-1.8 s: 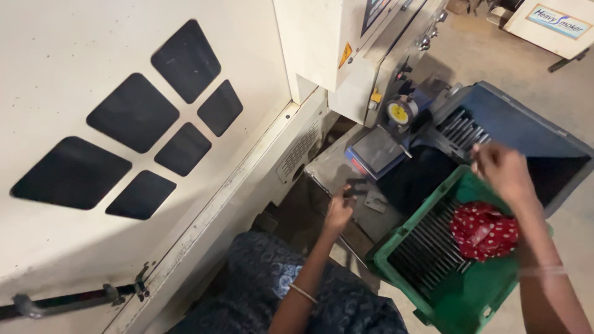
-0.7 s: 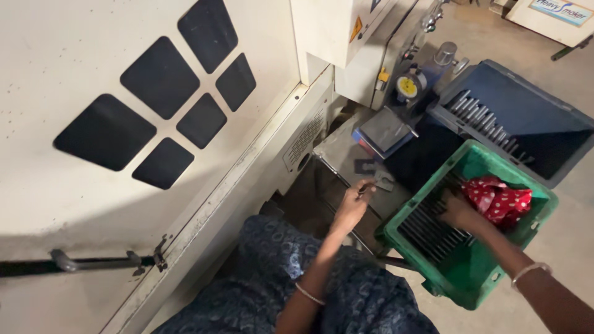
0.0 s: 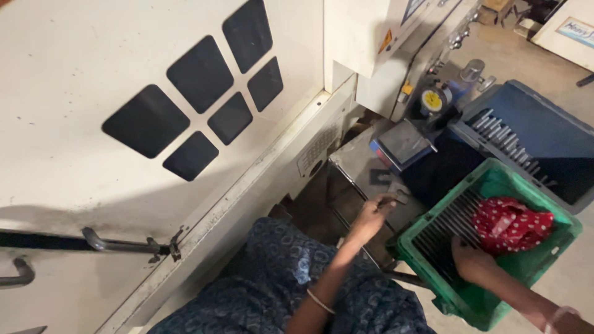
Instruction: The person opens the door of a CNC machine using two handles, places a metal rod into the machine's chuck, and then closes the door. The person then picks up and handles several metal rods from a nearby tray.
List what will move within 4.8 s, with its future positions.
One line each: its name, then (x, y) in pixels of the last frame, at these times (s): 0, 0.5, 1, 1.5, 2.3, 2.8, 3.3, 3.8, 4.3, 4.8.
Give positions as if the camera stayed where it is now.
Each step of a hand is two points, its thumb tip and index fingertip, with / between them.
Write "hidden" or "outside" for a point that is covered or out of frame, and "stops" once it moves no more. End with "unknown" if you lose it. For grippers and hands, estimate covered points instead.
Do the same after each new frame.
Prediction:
pair of steel rods: hidden hidden hidden hidden (346, 138) (240, 151) (230, 231) (193, 227) (200, 232) (174, 195)
small thin metal pin: (383, 204) (378, 198) (375, 193) (370, 188) hidden hidden hidden hidden hidden hidden
left hand: (391, 203)/(391, 197) (386, 201)/(389, 194) (385, 191)/(388, 188) (379, 186)/(382, 182) (310, 179)/(315, 151) (215, 213)/(210, 176) (180, 243)/(186, 215) (144, 255)/(152, 226) (143, 244)/(148, 217) outside
right hand: (458, 253)/(454, 233) (459, 261)/(430, 243) (443, 246)/(444, 238) (421, 234)/(428, 228) (344, 137)/(328, 134) (236, 149)/(222, 152) (207, 244)/(200, 232) (170, 214)/(163, 219) (176, 227)/(162, 230) (146, 183)/(135, 186)

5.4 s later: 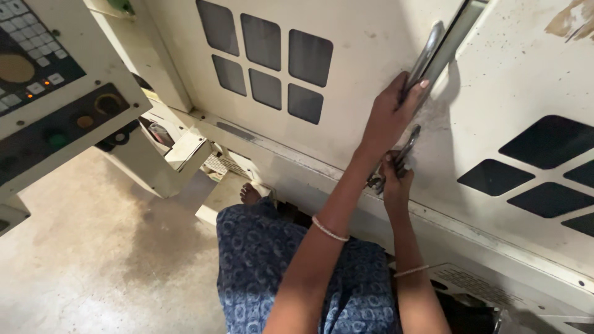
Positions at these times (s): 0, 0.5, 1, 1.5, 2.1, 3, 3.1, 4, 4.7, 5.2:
left hand: (425, 82)/(416, 89) (431, 88)/(420, 87) (419, 95)/(422, 88) (418, 94)/(420, 91) (419, 94)/(422, 90) (425, 90)/(420, 90) (424, 90)/(421, 89) (421, 87)/(418, 85) stops

